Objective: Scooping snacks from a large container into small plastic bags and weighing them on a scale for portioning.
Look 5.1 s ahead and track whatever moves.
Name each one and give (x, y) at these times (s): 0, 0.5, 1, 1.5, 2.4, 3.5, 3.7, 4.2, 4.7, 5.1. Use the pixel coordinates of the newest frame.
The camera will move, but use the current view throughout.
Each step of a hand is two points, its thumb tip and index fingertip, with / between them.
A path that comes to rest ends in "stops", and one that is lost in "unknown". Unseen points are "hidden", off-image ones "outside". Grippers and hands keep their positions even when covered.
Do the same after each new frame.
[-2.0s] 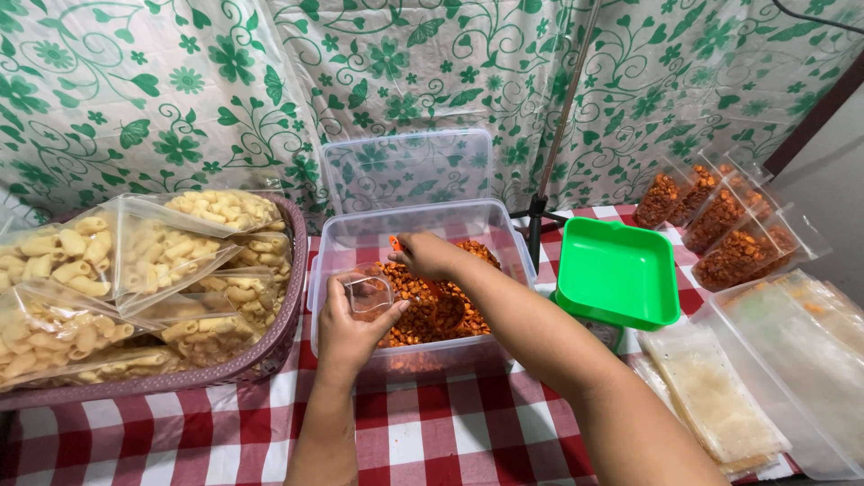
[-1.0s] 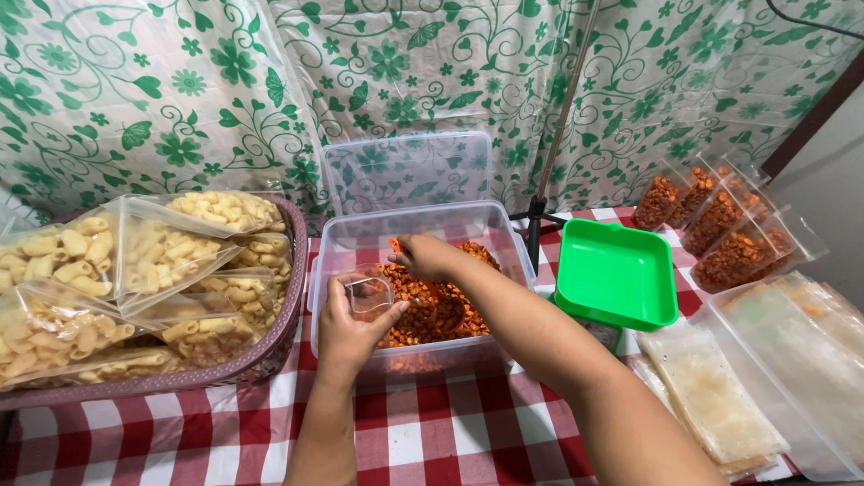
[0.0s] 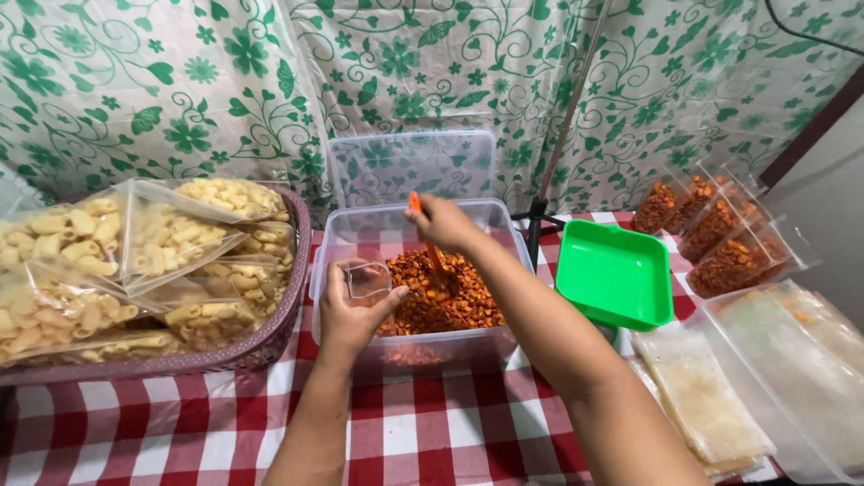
orange plastic scoop: (432, 251) (500, 172) (461, 214) (466, 197) hidden (417, 288) (422, 272) (427, 261) stops
small clear plastic snack bag: (367, 285) (429, 272) (445, 264) (426, 268) (372, 292) stops
left hand: (410, 293)/(370, 269) (463, 279)/(427, 252) (483, 272)/(443, 244) (460, 266)/(422, 237) (408, 298)/(377, 269) (411, 304)/(375, 273) stops
right hand: (403, 217)/(411, 219) (513, 114)/(520, 117) (462, 196)/(469, 198) (471, 220)/(460, 216) (394, 300)/(395, 296) (401, 268)/(408, 279) (402, 238)/(409, 253) (407, 221)/(405, 238) (402, 224)/(404, 240) (400, 229)/(405, 242)

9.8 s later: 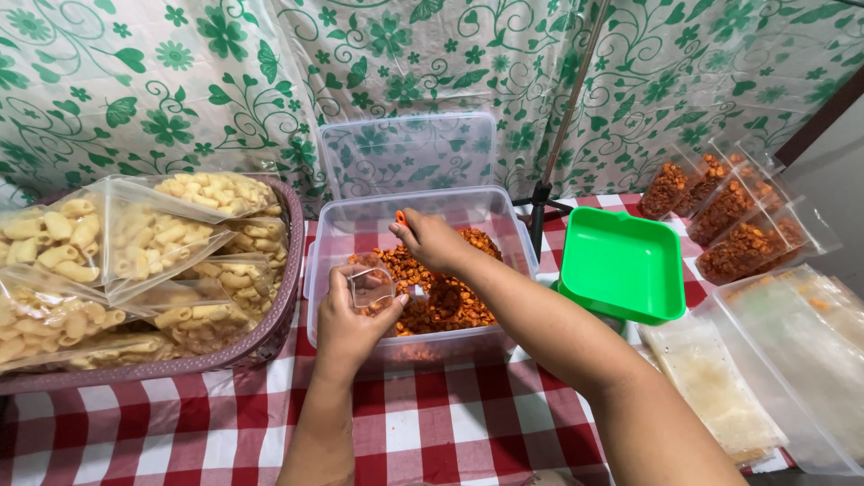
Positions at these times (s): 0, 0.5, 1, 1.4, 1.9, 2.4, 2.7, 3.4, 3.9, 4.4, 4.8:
orange plastic scoop: (421, 258) (421, 257) (421, 257) (422, 257) (422, 257) (422, 257) (422, 257) (425, 255) (460, 222) (478, 181) (436, 225)
small clear plastic snack bag: (371, 289) (372, 290) (371, 289) (372, 290) (372, 290) (372, 290) (371, 290) (371, 290) (385, 284) (429, 271) (425, 262)
left hand: (407, 301)/(370, 274) (408, 301)/(369, 275) (407, 301)/(369, 276) (407, 301)/(368, 276) (408, 302)/(370, 275) (407, 300)/(370, 274) (407, 300)/(369, 274) (405, 302)/(367, 276) (419, 297)/(383, 265) (455, 280)/(421, 249) (461, 275)/(419, 246)
right hand: (393, 225)/(403, 235) (393, 224)/(403, 233) (393, 224)/(405, 234) (393, 223)/(405, 234) (393, 223)/(404, 234) (392, 223)/(405, 233) (394, 223)/(405, 234) (397, 215)/(407, 226) (444, 177)/(463, 178) (490, 133)/(501, 127) (439, 235)/(426, 224)

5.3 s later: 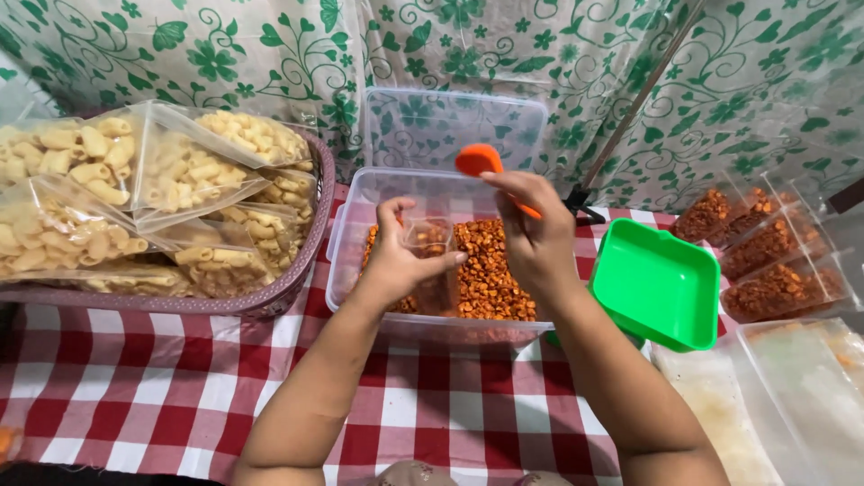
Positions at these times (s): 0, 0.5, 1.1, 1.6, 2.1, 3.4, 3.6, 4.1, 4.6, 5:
orange plastic scoop: (497, 181) (452, 236) (423, 271) (460, 224) (539, 173) (458, 259) (440, 263) (454, 295) (470, 309) (478, 317)
small clear plastic snack bag: (431, 259) (407, 263) (397, 260) (395, 259) (431, 252) (397, 259) (393, 260) (394, 262) (397, 260) (483, 237)
left hand: (471, 263)/(422, 208) (431, 284)/(401, 240) (431, 279)/(391, 232) (431, 259)/(392, 219) (460, 267)/(439, 226) (428, 272)/(395, 231) (429, 275)/(391, 233) (427, 279)/(393, 237) (430, 267)/(387, 224) (524, 259)/(473, 185)
right hand: (505, 193)/(484, 177) (396, 281)/(395, 269) (410, 264)/(421, 273) (452, 189)/(453, 198) (561, 112)/(559, 117) (457, 259)/(448, 258) (436, 261)/(430, 259) (473, 312)/(465, 310) (517, 308)/(475, 313) (465, 279)/(492, 197)

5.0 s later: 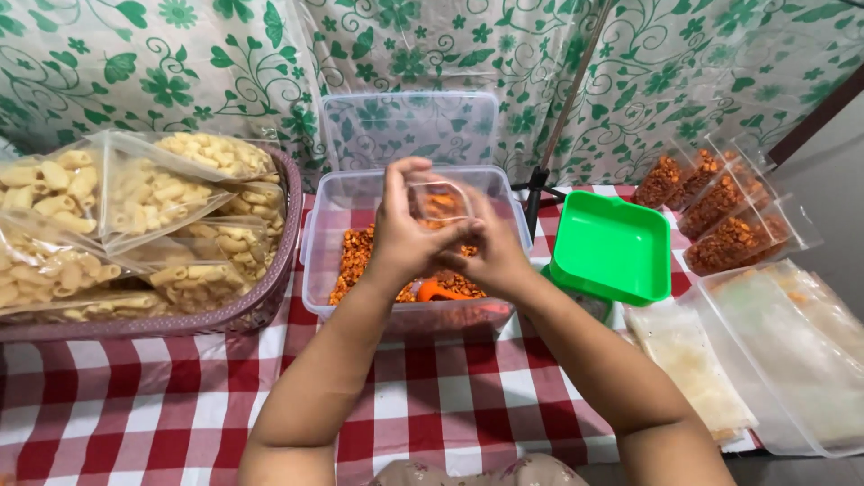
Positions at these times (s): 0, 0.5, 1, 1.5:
left hand: (479, 233)/(425, 171) (473, 204)/(466, 186) (479, 198)/(474, 180) (466, 195)/(461, 179)
right hand: (431, 262)/(446, 182) (436, 271)/(447, 212) (432, 286)/(439, 250) (437, 300)/(441, 211)

